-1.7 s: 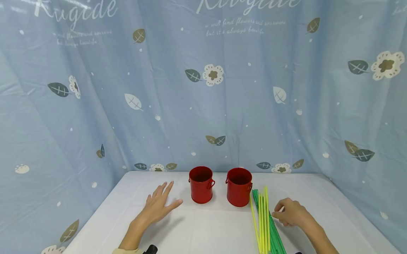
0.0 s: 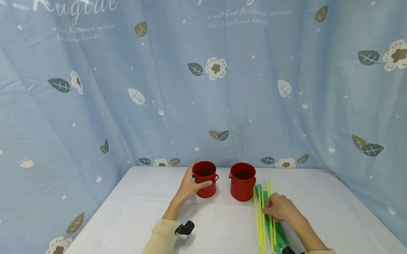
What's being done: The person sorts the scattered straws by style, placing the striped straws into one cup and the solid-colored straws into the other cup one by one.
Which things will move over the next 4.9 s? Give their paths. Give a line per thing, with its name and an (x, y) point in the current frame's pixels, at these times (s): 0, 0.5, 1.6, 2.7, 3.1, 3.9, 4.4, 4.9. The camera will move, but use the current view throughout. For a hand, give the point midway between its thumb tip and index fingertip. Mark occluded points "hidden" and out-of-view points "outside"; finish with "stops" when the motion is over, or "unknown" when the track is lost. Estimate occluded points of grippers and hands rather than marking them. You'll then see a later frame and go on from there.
green wrapped straw: (272, 220) (269, 215) (268, 207) (264, 190) (263, 186) (255, 180) (245, 170) (222, 149)
right hand: (266, 215) (265, 218) (265, 206) (264, 188) (262, 185) (254, 179) (244, 170) (221, 151)

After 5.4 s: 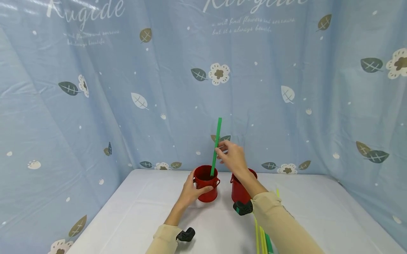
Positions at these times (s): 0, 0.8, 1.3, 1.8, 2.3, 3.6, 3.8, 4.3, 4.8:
green wrapped straw: (216, 148) (208, 157) (208, 159) (206, 164) stops
right hand: (214, 149) (207, 159) (207, 164) (207, 167) (215, 171) (264, 200) (266, 203) (266, 209) (266, 211)

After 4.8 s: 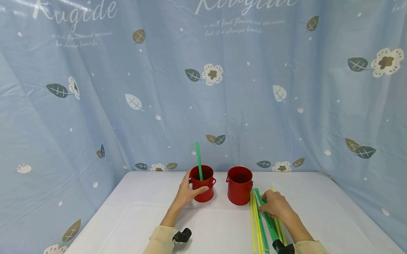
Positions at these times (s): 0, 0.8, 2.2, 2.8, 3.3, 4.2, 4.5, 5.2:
green wrapped straw: (268, 219) (268, 222) (267, 220) (266, 210) (266, 205) (259, 197) (257, 195) (234, 181)
right hand: (261, 208) (263, 208) (261, 199) (261, 189) (261, 181) (257, 172) (252, 171) (231, 162)

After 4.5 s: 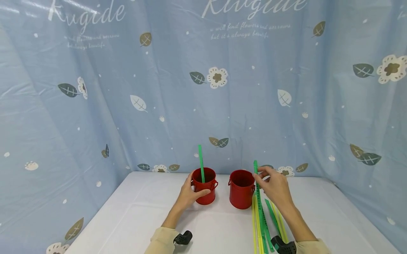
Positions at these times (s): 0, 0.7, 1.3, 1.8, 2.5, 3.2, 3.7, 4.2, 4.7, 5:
green wrapped straw: (260, 200) (238, 185) (222, 161) (216, 150) (212, 156) (208, 165) (208, 167) (209, 167) (200, 166) (200, 166)
right hand: (255, 175) (234, 165) (220, 144) (214, 135) (211, 140) (206, 154) (206, 158) (206, 159) (208, 162) (213, 165)

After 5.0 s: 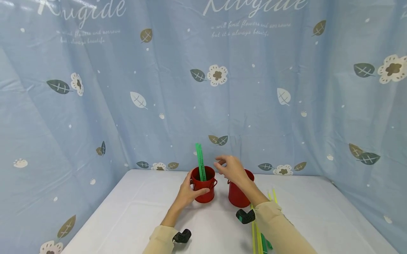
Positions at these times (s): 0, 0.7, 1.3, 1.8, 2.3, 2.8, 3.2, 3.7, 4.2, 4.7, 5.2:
right hand: (212, 164) (230, 175) (250, 175) (257, 187) (259, 198) (258, 204) (259, 204) stops

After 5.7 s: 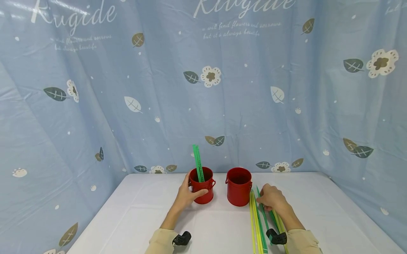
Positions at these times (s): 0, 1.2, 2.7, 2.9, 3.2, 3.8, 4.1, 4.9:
green wrapped straw: (265, 214) (264, 199) (234, 171) (229, 167) (224, 159) (211, 148) (208, 153) (204, 165)
right hand: (261, 202) (261, 183) (232, 161) (227, 158) (222, 150) (210, 140) (207, 147) (202, 162)

